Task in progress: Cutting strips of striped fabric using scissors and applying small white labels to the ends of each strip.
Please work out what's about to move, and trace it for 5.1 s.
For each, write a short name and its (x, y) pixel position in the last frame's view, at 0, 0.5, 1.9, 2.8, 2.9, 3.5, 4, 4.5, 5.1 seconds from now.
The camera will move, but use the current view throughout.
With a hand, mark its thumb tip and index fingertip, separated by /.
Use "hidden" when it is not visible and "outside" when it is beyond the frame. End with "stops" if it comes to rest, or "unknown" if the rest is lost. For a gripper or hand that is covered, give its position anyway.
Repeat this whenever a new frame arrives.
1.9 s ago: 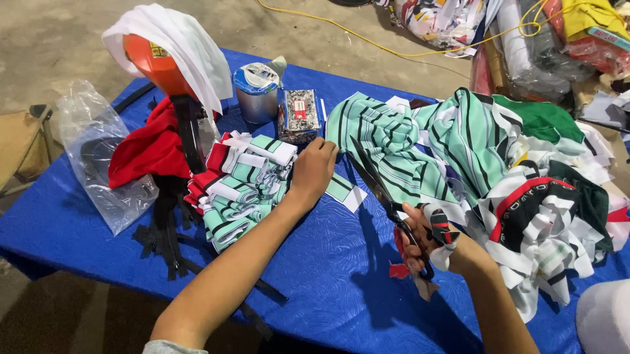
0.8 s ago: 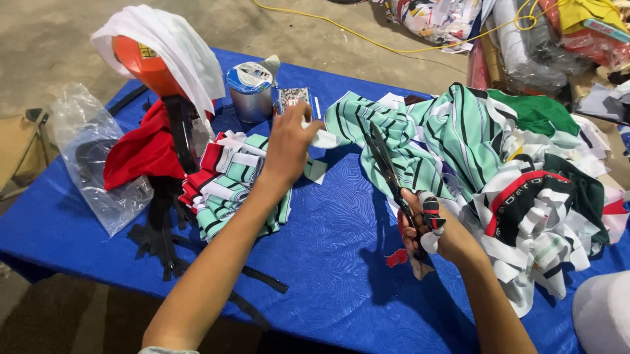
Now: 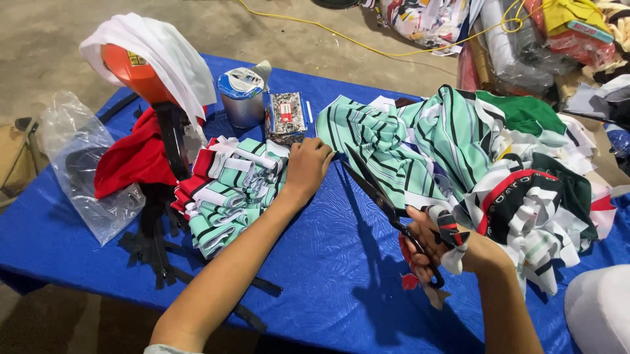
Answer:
left hand: (333, 153)/(329, 155) (349, 174)/(347, 174) (439, 159)/(410, 177) (342, 168)/(341, 163) (341, 171)/(338, 151) (344, 183)/(345, 176) (327, 146)/(334, 145) (374, 115)/(351, 129) (429, 169)/(392, 169)
right hand: (413, 222)/(419, 254) (392, 215)/(401, 245) (392, 220)/(409, 247) (399, 226)/(415, 255) (399, 225)/(415, 256) (397, 220)/(410, 250) stops

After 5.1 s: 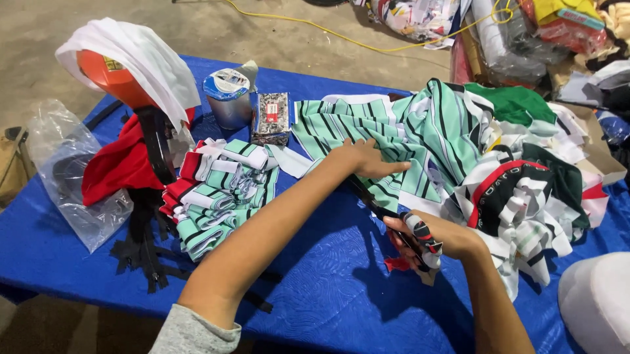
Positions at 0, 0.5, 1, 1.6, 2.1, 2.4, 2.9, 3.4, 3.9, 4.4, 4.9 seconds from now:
left hand: (413, 165)/(380, 165) (338, 171)/(334, 148) (325, 189)/(330, 175) (332, 182)/(336, 179) (334, 180)/(340, 178) stops

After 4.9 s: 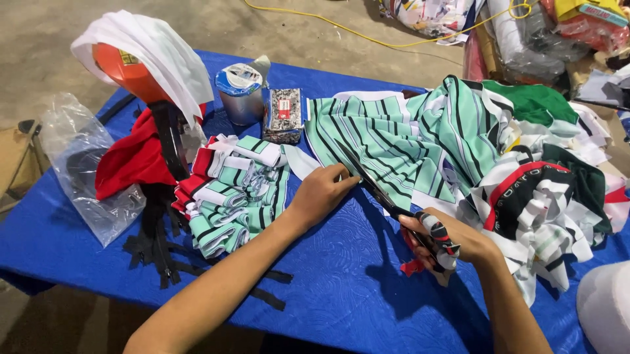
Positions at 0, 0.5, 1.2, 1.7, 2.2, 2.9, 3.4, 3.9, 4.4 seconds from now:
left hand: (349, 181)/(357, 180) (351, 184)/(357, 182) (351, 187)/(359, 184) (351, 187)/(358, 185) (354, 190)/(360, 187) (334, 173)/(341, 147) (342, 186)/(348, 169) (342, 181)/(330, 163) (340, 179)/(323, 177)

